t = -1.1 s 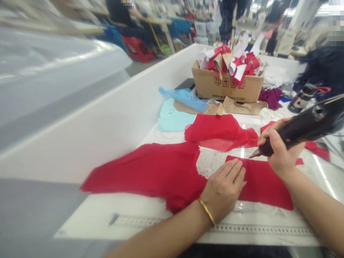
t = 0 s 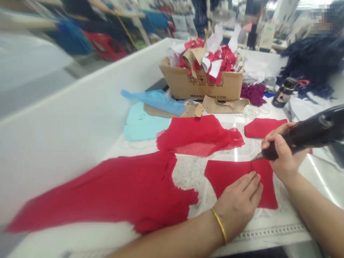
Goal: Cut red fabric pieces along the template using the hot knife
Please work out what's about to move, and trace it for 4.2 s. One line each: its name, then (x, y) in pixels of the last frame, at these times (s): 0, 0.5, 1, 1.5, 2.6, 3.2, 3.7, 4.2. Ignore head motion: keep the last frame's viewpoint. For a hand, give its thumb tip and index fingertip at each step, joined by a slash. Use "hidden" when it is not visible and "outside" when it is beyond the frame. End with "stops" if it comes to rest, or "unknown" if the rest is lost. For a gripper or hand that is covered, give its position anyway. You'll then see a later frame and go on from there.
black hot knife: (305, 134) (313, 138) (327, 136) (324, 137) (341, 130) (326, 129) (309, 145) (309, 145)
red layered fabric panel: (236, 177) (236, 177) (236, 177) (236, 177) (236, 177) (257, 191) (227, 215) (168, 189)
left hand: (255, 193)/(261, 184) (259, 197)/(265, 186) (266, 189)/(273, 179) (266, 189)/(273, 180) (260, 190)/(274, 181) (235, 182)/(233, 186) (205, 224)/(196, 236) (110, 203)/(131, 189)
right hand: (273, 135)/(284, 127) (281, 137)/(294, 127) (300, 133)/(312, 127) (294, 134)/(305, 126) (309, 127)/(320, 129) (308, 127)/(332, 118) (246, 160)/(239, 155) (242, 144)/(245, 145)

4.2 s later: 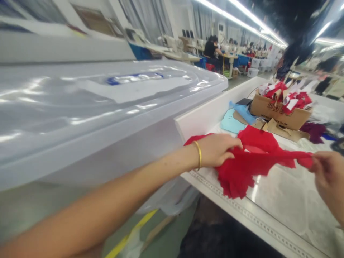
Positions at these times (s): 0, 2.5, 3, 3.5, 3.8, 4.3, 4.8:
red layered fabric panel: (255, 162) (211, 150) stops
white paper template: hidden (263, 74) (278, 65) (275, 86) (289, 86) (285, 86) (285, 86)
left hand: (231, 153)/(238, 152) (268, 81)/(263, 78) (288, 68)/(284, 64) (289, 80)/(284, 78) (292, 93)/(289, 95) (294, 162)/(295, 164) (300, 159)/(297, 163)

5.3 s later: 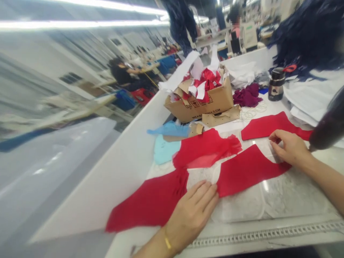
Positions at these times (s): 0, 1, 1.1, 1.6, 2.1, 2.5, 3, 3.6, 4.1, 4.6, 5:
red fabric panel: (247, 170) (237, 175) (238, 176) (241, 177) (239, 179) stops
sheer red mesh piece: (203, 150) (203, 150) (203, 150) (203, 150) (203, 150) (211, 154) (213, 164) (227, 186) (232, 184) stops
left hand: (208, 202)/(224, 198) (321, 225)/(303, 184) (321, 232)/(305, 190) (318, 243)/(303, 194) (248, 214)/(246, 186) (200, 174)/(206, 163) (197, 163)/(200, 165) (201, 201)/(209, 203) (202, 200)/(211, 201) (194, 211)/(207, 208) (199, 206)/(210, 207)
right hand: (272, 142)/(271, 142) (269, 144)/(267, 144) (269, 145)/(267, 144) (269, 147)/(267, 147) (259, 151)/(259, 153) (242, 149)/(241, 148) (246, 161)/(251, 165) (298, 180)/(299, 179) (302, 185)/(302, 186) (296, 185)/(295, 188) (300, 184)/(297, 186)

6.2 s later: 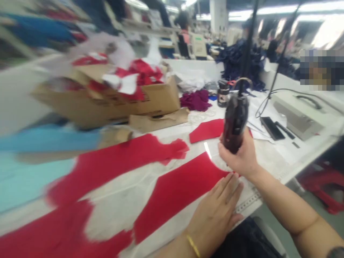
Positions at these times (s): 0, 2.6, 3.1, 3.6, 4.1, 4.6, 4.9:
black hot knife: (235, 122) (213, 111) (216, 111) (220, 114) (224, 118) (223, 118) (189, 159)
right hand: (216, 144)/(225, 132) (194, 127)/(211, 121) (196, 121)/(210, 121) unknown

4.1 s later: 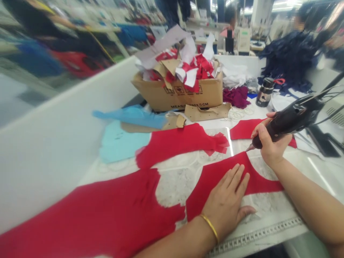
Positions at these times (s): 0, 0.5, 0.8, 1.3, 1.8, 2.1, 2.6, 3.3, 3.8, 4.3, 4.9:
black hot knife: (288, 122) (289, 123) (256, 163) (197, 198) (185, 190) (181, 196) (187, 219) (221, 128) (221, 130) (215, 144) (199, 163)
left hand: (256, 212)/(248, 175) (261, 228)/(250, 182) (240, 243)/(233, 205) outside/(201, 221) outside/(205, 220) outside/(196, 233) outside/(177, 245) (238, 222)/(227, 184) (239, 230)/(228, 187) (231, 235)/(223, 192) (236, 226)/(224, 194)
right hand: (258, 125)/(267, 117) (261, 125)/(269, 119) (246, 150)/(255, 137) (162, 200)/(174, 181) (152, 197)/(157, 182) (151, 202)/(154, 190) (161, 221)/(165, 209) (189, 139)/(202, 131) (189, 141)/(202, 134) (184, 156)/(191, 147) (170, 174)/(174, 164)

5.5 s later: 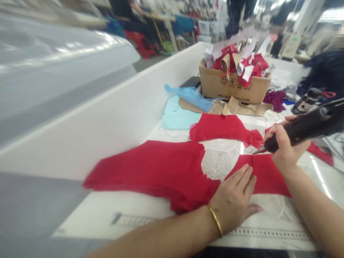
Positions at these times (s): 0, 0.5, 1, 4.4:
black hot knife: (305, 127) (311, 128) (319, 132) (281, 200)
left hand: (266, 213)/(255, 177) (265, 212)/(255, 178) (264, 210)/(255, 178) (243, 176)/(255, 167)
right hand: (277, 125)/(286, 120) (280, 126)/(289, 122) (291, 127)/(296, 125) (286, 195)/(293, 174)

